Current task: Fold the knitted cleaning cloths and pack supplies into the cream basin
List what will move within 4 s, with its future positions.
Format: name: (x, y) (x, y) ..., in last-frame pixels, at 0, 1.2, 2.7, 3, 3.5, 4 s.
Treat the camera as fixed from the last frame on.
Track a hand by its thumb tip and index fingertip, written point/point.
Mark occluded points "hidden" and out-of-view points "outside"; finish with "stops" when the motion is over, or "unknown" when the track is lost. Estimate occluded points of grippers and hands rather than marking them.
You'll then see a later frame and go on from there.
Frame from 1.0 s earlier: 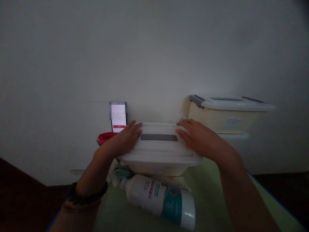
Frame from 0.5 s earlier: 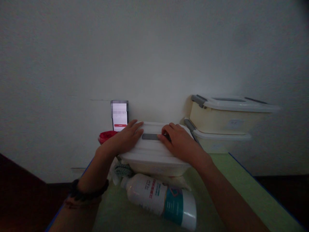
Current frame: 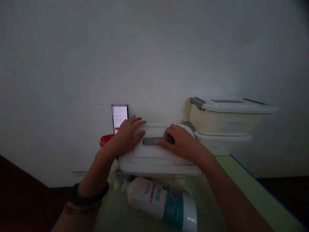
white lid with grey handle: (159, 146) (186, 136) (230, 181) stops
cream plastic basin: (159, 176) (159, 176) (159, 176) (159, 176) (161, 150) (160, 152)
right hand: (157, 141)/(166, 141) (185, 120)/(188, 130) (213, 159)/(213, 157) (183, 133)/(183, 134) (185, 138)/(184, 134) (183, 143)/(183, 140)

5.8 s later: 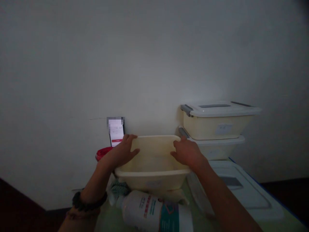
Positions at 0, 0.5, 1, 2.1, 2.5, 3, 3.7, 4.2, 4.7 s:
cream plastic basin: (154, 162) (154, 163) (152, 162) (230, 175) (249, 185) (250, 191) stops
white bottle with teal label: (156, 214) (156, 214) (156, 214) (156, 214) (156, 214) (156, 214) (149, 203) (153, 196) (154, 182)
white fabric glove: hidden hidden hidden (141, 165) (141, 165) (141, 165) (141, 165) (141, 166) (131, 165)
left hand: (139, 149)/(137, 139) (139, 147)/(138, 137) (129, 135)/(129, 133) (191, 142)/(191, 147) (206, 152)/(208, 158) (189, 151)/(189, 150) (137, 170)/(138, 172) (132, 163)/(135, 160) (124, 169)/(126, 169)
right hand: (172, 152)/(176, 148) (172, 152)/(176, 148) (185, 144)/(182, 130) (257, 153)/(252, 150) (271, 160)/(267, 159) (228, 157)/(220, 146) (143, 223)/(146, 190) (150, 202)/(153, 180) (153, 203)/(160, 171)

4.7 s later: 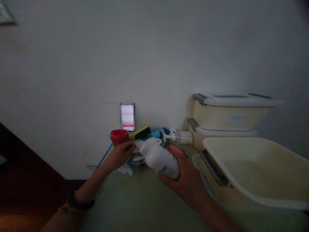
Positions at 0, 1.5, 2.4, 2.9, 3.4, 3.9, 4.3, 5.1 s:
white bottle with teal label: (162, 161) (170, 145) stops
white fabric glove: (141, 146) (146, 156) (153, 153) (139, 149) (146, 154) (144, 148) (146, 146) (146, 146)
cream rubber glove: hidden (158, 157) (171, 159) (160, 154) (162, 153) (172, 151) (173, 154) (173, 154)
green knitted cleaning cloth: (137, 162) (137, 162) (137, 162) (137, 162) (137, 162) (137, 162) (148, 177) (149, 171)
left hand: (134, 148)/(136, 149) (143, 153)/(146, 151) (146, 162)/(144, 163) (134, 146)/(134, 140) (141, 154)/(142, 153) (137, 156)/(141, 155) (148, 174)/(151, 165) (147, 165)/(145, 151)
right hand: (162, 176)/(168, 152) (164, 150)/(163, 141) (174, 163)/(172, 149) (165, 165)/(164, 154) (170, 163)/(167, 153) (162, 171)/(160, 156) (161, 177)/(163, 163) (164, 172)/(158, 160)

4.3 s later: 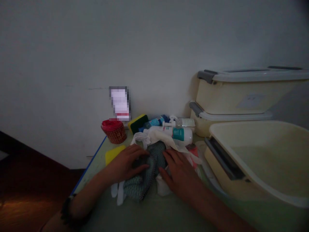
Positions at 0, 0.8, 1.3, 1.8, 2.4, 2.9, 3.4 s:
green knitted cleaning cloth: (145, 171) (145, 169) (148, 162) (140, 163) (150, 168) (149, 169) (154, 177)
left hand: (146, 166)/(149, 156) (143, 158)/(141, 142) (135, 146)/(135, 134) (116, 133)/(116, 131) (141, 151)/(140, 143) (128, 140)/(127, 138) (126, 134)/(133, 139)
right hand: (160, 168)/(162, 153) (163, 165)/(156, 151) (175, 155)/(167, 151) (189, 157)/(181, 165) (168, 154)/(167, 142) (166, 158)/(168, 144) (183, 145)/(169, 144)

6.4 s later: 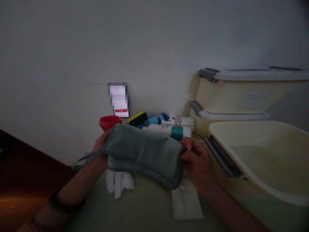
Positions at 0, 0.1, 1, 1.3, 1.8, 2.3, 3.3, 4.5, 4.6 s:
green knitted cleaning cloth: (145, 155) (144, 153) (158, 155) (158, 156) (163, 156) (160, 158) (155, 134) (136, 144) (136, 146)
right hand: (184, 156)/(188, 152) (183, 155)/(181, 152) (165, 154)/(166, 146) (161, 159)/(162, 149) (157, 167)/(156, 156) (164, 154)/(167, 156) (159, 87)/(165, 94) (141, 111)/(147, 113) (143, 108)/(149, 109)

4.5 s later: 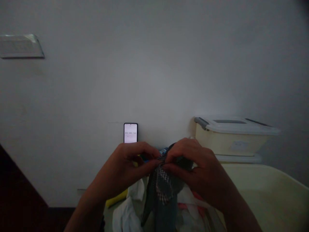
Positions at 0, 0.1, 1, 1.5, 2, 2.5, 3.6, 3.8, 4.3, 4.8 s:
green knitted cleaning cloth: (162, 190) (162, 192) (157, 188) (169, 183) (178, 188) (164, 180) (169, 192) (170, 190) (160, 178) (156, 181)
left hand: (159, 164)/(162, 163) (158, 166)/(163, 164) (141, 149)/(144, 149) (145, 158)/(143, 149) (151, 169)/(151, 159) (144, 151)/(143, 151) (146, 163)/(139, 164) (145, 163)/(140, 163) (142, 151)/(139, 148) (145, 143)/(142, 141)
right hand: (164, 165)/(167, 166) (165, 163)/(168, 164) (174, 172)/(179, 167) (186, 154)/(187, 162) (185, 155)/(187, 165) (184, 154)/(187, 157) (186, 152)/(184, 152) (187, 151)/(184, 151) (188, 150)/(187, 151) (189, 151)/(186, 147)

